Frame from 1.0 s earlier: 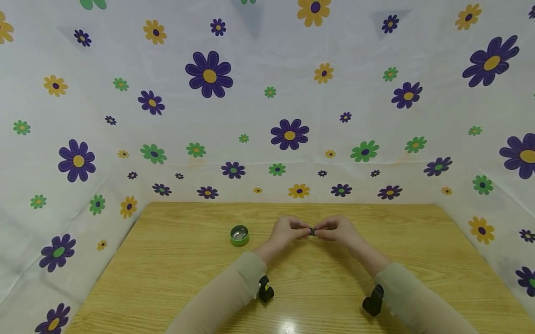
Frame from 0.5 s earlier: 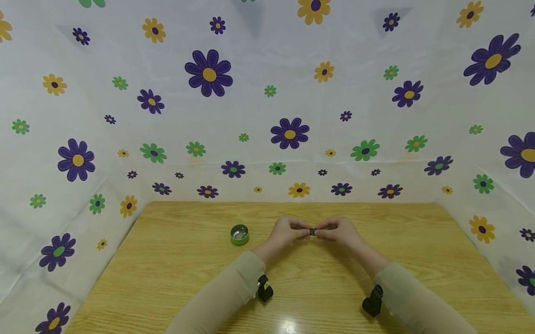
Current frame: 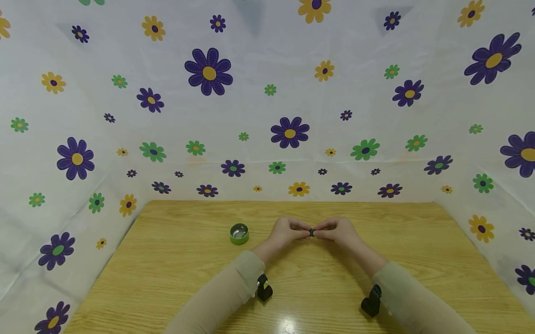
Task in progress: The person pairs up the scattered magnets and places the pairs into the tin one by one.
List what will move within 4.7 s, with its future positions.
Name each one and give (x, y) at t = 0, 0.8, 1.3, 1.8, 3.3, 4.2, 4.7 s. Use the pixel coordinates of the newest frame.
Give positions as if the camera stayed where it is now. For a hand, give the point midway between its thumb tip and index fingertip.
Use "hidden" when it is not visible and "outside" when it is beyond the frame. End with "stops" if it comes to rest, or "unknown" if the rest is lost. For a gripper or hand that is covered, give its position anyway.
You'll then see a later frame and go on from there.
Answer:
left hand: (311, 229) (310, 228) (309, 228) (305, 224) (266, 208) (237, 211) (237, 222)

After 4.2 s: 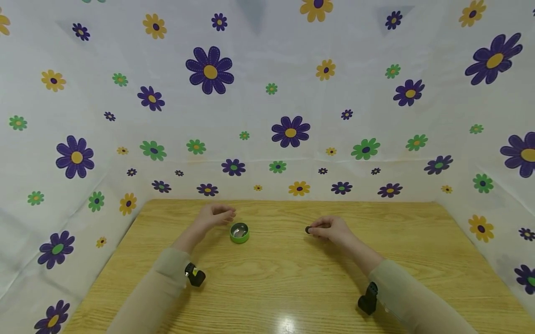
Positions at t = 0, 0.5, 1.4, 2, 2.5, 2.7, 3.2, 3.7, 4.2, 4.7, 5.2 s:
pair of small black magnets: (308, 229) (305, 228) (292, 221) (281, 217) (269, 218) (264, 219) (255, 224) (247, 228) (242, 230) (241, 232) (239, 233)
left hand: (237, 210) (237, 221) (241, 229) stops
right hand: (309, 227) (306, 226) (294, 219) (283, 215) (272, 216) (267, 216) (258, 221) (249, 226) (246, 226) (245, 229) (244, 230)

